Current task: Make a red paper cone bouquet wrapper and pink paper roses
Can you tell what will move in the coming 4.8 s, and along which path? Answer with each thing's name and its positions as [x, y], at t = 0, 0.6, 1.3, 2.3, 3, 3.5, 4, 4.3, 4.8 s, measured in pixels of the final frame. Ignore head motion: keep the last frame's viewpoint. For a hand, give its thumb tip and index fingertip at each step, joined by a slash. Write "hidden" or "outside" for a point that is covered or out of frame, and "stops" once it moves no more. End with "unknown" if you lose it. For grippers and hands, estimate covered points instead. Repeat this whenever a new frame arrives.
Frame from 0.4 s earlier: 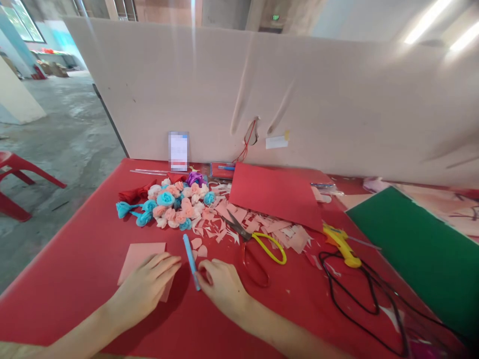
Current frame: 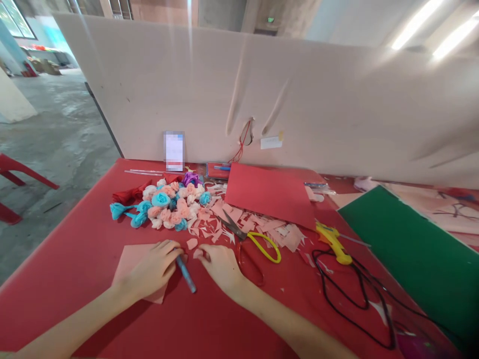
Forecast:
light blue pen: [185, 272] [165, 280] [167, 289] stops
stack of pink paper squares: [138, 267] [140, 278] stops
pink paper petal: [198, 254] [193, 262] [190, 262] [214, 265] [217, 256] [214, 267] [209, 268] [202, 254] [191, 243]
left hand: [171, 259]/[183, 258] [172, 263]/[174, 266] [193, 260]/[195, 248] [196, 251]/[196, 265] [198, 275]/[207, 280] [201, 285]/[217, 279] [198, 274]/[214, 276] [194, 257]/[204, 261] [187, 243]/[189, 249]
right hand: [200, 253]/[199, 258] [194, 263]/[194, 267] [191, 266]/[196, 269] [212, 269]/[215, 270] [218, 255]/[221, 266] [214, 266]/[215, 275] [212, 265]/[214, 269] [206, 248]/[208, 253] [192, 238]/[196, 243]

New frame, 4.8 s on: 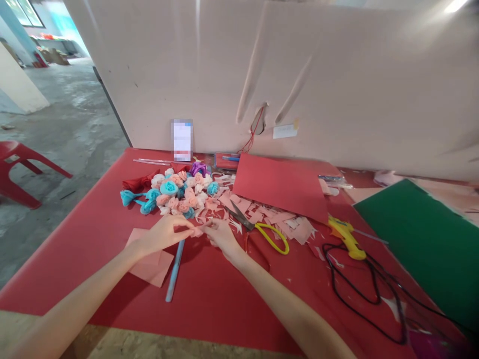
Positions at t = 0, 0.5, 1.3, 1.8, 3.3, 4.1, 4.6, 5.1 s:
scissors with yellow and red handles: [253, 228] [253, 228] [253, 228] [253, 228] [292, 216] [266, 230] [294, 223] [256, 288]
pink paper petal: [198, 230] [197, 230] [199, 232] [198, 231] [207, 243] [261, 230] [252, 236] [223, 200]
left hand: [195, 230]/[197, 236] [193, 228]/[195, 233] [194, 231]/[194, 235] [193, 240]/[193, 248] [208, 241]/[209, 248] [259, 227]/[254, 238] [253, 235]/[251, 245] [222, 197]/[223, 206]
right hand: [200, 226]/[203, 231] [198, 225]/[199, 232] [209, 235]/[202, 232] [209, 240]/[201, 232] [292, 246]/[278, 233] [272, 249]/[263, 234] [268, 228]/[261, 225] [249, 337]/[211, 302]

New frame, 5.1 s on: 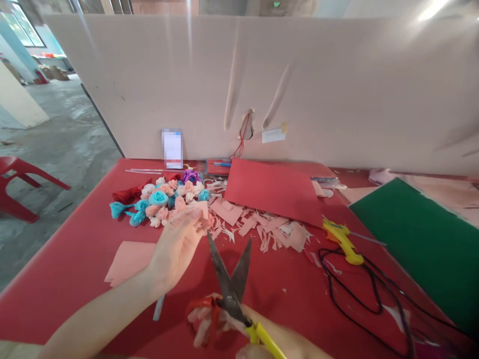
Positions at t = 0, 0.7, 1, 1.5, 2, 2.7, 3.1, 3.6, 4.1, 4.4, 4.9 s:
scissors with yellow and red handles: [234, 307] [232, 298] [236, 296] [240, 297] [242, 301] [243, 307] [253, 296] [265, 260] stops
pink paper petal: [202, 211] [207, 215] [213, 221] [221, 235] [225, 237] [228, 244] [223, 239] [192, 243] stops
left hand: [202, 209]/[202, 218] [206, 213]/[209, 224] [213, 220]/[213, 221] [224, 235]/[222, 241] [226, 237]/[226, 243] [228, 241]/[227, 248] [222, 236]/[218, 245] [194, 238]/[193, 247] [197, 243]/[195, 249] stops
right hand: outside/[192, 322] [230, 339]/[200, 301] [232, 335]/[204, 301] [232, 327]/[206, 305] unknown

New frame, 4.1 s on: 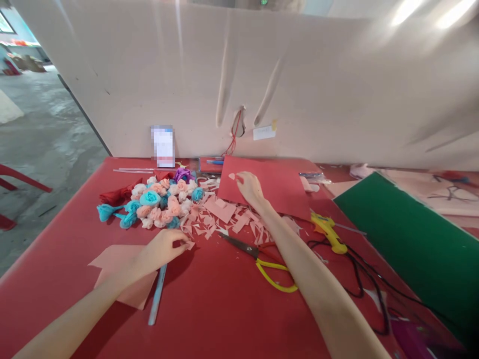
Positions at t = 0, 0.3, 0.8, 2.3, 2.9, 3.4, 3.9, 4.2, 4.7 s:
small pink paper cutout: [232, 177] [231, 178] [232, 178] [188, 233] [188, 236] hidden hidden hidden hidden
left hand: [192, 243]/[190, 249] [191, 243]/[188, 250] [192, 242]/[188, 251] [183, 234]/[183, 237] [186, 237]/[185, 244] stops
right hand: [233, 179]/[234, 177] [226, 176]/[227, 172] [226, 177]/[226, 177] [187, 241]/[188, 235] [188, 241]/[187, 237] [220, 211]/[215, 211] [209, 219]/[202, 221] [206, 219]/[201, 222] [194, 227]/[192, 229]

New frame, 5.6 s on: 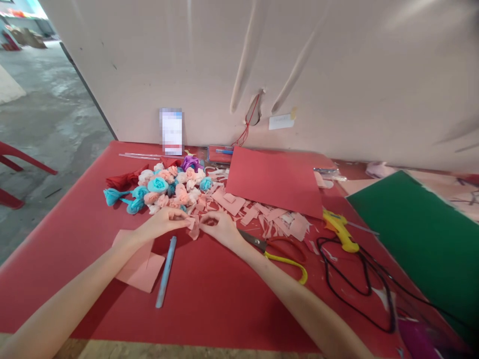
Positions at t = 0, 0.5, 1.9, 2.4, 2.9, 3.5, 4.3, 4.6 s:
right hand: [200, 226]/[200, 227] [202, 228]/[199, 233] [192, 220]/[193, 225] [193, 222]/[194, 225] [198, 222]/[197, 225] [199, 229]/[199, 233] stops

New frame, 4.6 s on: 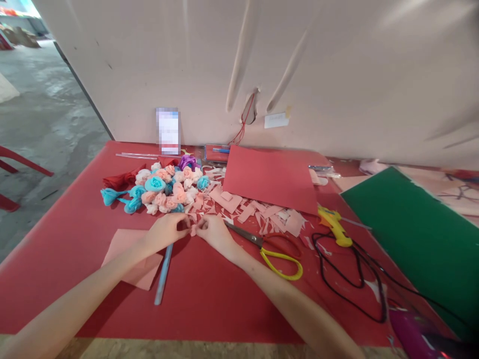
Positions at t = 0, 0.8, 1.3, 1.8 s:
light blue pen: [164, 271] [158, 289] [177, 252] [189, 235]
left hand: [191, 229]/[188, 229] [169, 249]/[161, 250] [179, 245]/[176, 253] [193, 227]/[193, 234]

